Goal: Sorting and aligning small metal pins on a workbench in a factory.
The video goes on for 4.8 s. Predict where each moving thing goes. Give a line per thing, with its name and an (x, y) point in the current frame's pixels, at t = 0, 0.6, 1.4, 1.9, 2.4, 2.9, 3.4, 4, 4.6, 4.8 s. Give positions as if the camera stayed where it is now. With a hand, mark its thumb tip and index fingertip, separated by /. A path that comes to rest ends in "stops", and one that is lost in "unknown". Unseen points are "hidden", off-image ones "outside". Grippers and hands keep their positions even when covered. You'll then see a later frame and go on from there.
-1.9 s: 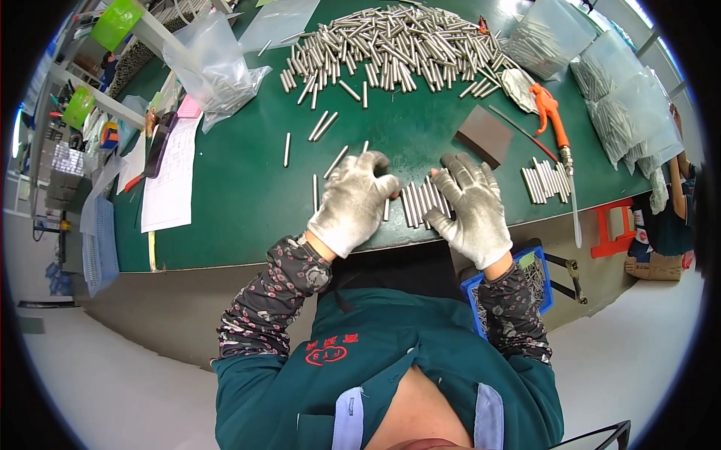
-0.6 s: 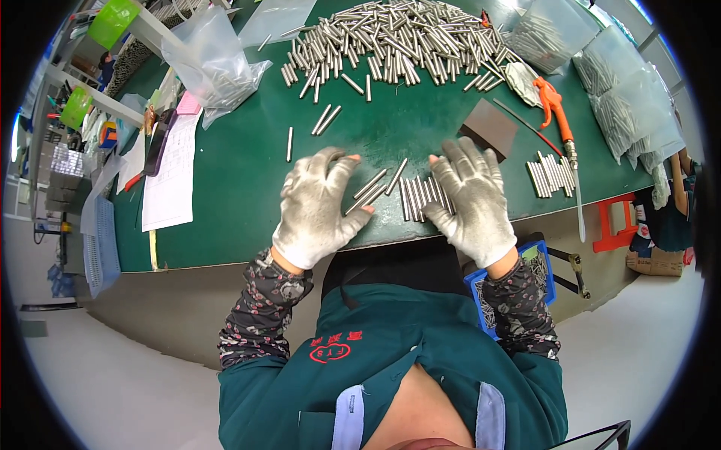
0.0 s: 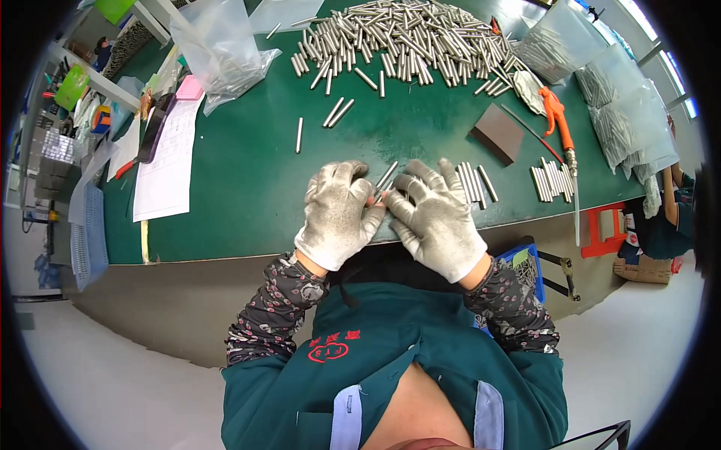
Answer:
row of metal pins: (456, 187) (430, 208) (437, 196) (428, 198) (437, 197) (429, 199) (426, 199) stops
metal pin: (299, 135) (299, 135) (299, 135) (299, 135) (299, 135) (299, 135) (322, 107) hidden hidden hidden
left hand: (373, 209)/(365, 195) (353, 214)/(346, 193) (366, 192)/(357, 168) (398, 235)/(406, 172) (426, 223)/(427, 168) (310, 138)/(286, 113) (319, 116)/(317, 96) (321, 116)/(321, 105) (338, 125)/(328, 114) (336, 128)/(323, 121)
right hand: (405, 215)/(397, 190) (391, 171)/(386, 170) (405, 194)/(384, 186) (457, 233)/(450, 163) (431, 226)/(442, 168) (451, 214)/(461, 165) (449, 212)/(458, 173) (451, 212)/(455, 177) stops

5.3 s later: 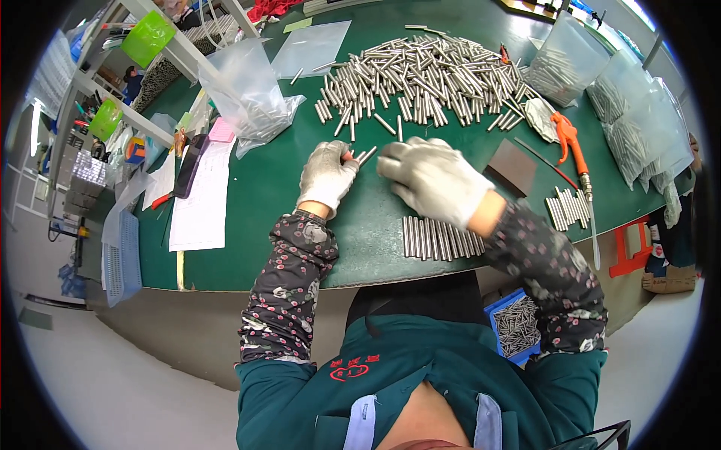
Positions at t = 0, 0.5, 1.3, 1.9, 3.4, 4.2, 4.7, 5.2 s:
row of metal pins: (444, 238) (444, 238) (444, 238) (444, 238) (444, 238) (440, 237) (444, 237) (389, 246)
metal pin: (368, 155) (375, 169) (375, 176) (377, 184) hidden hidden hidden hidden
metal pin: (384, 124) (384, 124) (379, 126) (373, 138) hidden hidden hidden hidden
left hand: (351, 164)/(347, 158) (358, 176)/(352, 167) (374, 190)/(371, 163) (354, 139)/(340, 120) (350, 166)/(364, 153) (389, 238)/(386, 207) (415, 268)/(423, 220) (368, 277)/(378, 237)
right hand: (403, 185)/(391, 169) (391, 174)/(397, 175) (399, 135)/(394, 128) (386, 132)/(375, 131) (387, 166)/(371, 158) (426, 199)/(421, 186) (455, 270)/(462, 209) (402, 273)/(406, 222)

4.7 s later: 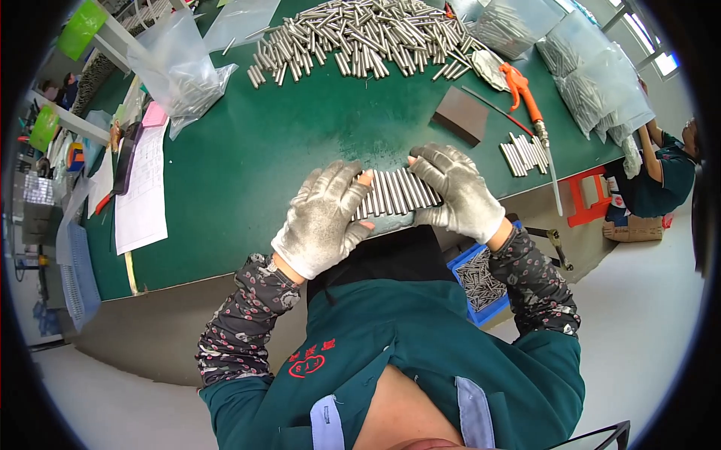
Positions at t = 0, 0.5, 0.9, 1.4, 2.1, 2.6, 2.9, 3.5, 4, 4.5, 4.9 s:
row of metal pins: (394, 192) (336, 209) (341, 205) (338, 206) (339, 209) (364, 201) stops
handful of metal pins: hidden hidden hidden hidden (386, 101) (429, 154) (427, 152) (426, 153) (431, 153) (444, 156) (437, 159)
left hand: (368, 228)/(369, 176) (318, 245)/(323, 200) (308, 244)/(297, 188) (304, 237)/(288, 181) (302, 234)/(283, 180) (365, 163)/(379, 124) (387, 156)/(403, 122) (398, 157)/(415, 134) (402, 153)/(419, 130) (401, 152)/(425, 142) (401, 151)/(413, 140)
right hand: (411, 225)/(410, 160) (354, 235)/(351, 180) (424, 159)/(427, 104) (454, 75)/(461, 49) (394, 151)/(392, 115) (454, 162)/(455, 138) (444, 169)/(449, 144) (452, 134)/(428, 121) (461, 160)/(436, 152) (459, 154)/(435, 148) (450, 157)/(424, 152)

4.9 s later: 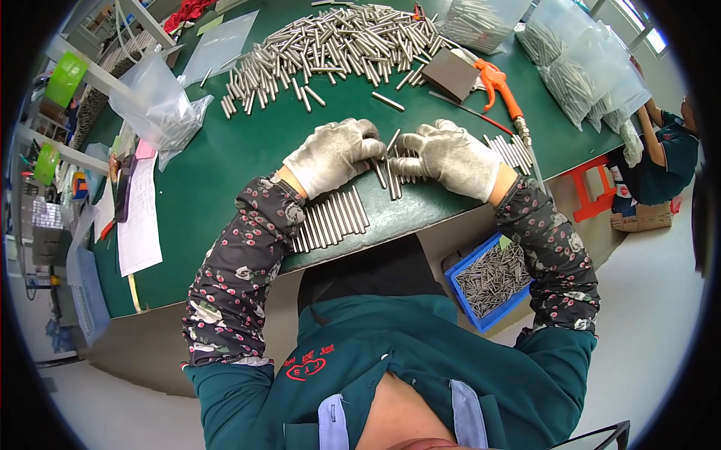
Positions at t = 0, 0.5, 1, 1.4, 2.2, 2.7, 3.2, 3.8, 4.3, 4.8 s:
row of metal pins: (328, 219) (328, 219) (328, 219) (328, 219) (328, 219) (328, 219) (328, 219) (337, 225) (366, 212) (336, 218)
handful of metal pins: (406, 171) (417, 176) (414, 171) (399, 192) (403, 187) (403, 187) (403, 187) (398, 190) (393, 200) hidden
left hand: (369, 166)/(381, 154) (355, 172)/(354, 165) (374, 170)/(362, 171) (369, 137)/(360, 129) (337, 150)/(339, 135) (348, 174)/(336, 163) (369, 163)/(357, 166) (370, 178)/(377, 144) (377, 233)/(378, 168) (305, 259)/(274, 177)
right hand: (420, 168)/(391, 165) (438, 174)/(406, 165) (413, 187)/(435, 172) (394, 172)/(417, 166) (433, 165)/(432, 162) (379, 150)/(371, 149) (479, 198)/(477, 196) (396, 211)/(393, 158) (385, 228)/(385, 165) (390, 245)/(375, 167)

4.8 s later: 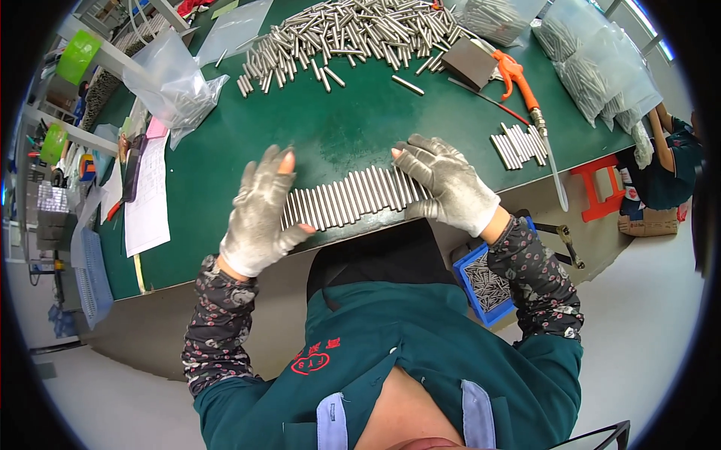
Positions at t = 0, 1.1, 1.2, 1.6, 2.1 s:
row of metal pins: (355, 197) (381, 186) (386, 184) stops
orange air blow gun: (513, 74) (513, 74) (513, 74) (513, 74) (530, 68)
left hand: (321, 238)/(293, 153) (382, 251)/(382, 189) (388, 252)/(387, 187) (382, 248)/(387, 190) (381, 241)/(384, 170)
right hand: (406, 228)/(394, 149) (433, 234)/(432, 175) (435, 233)/(435, 175) (498, 126)/(503, 96) (538, 90)/(543, 100)

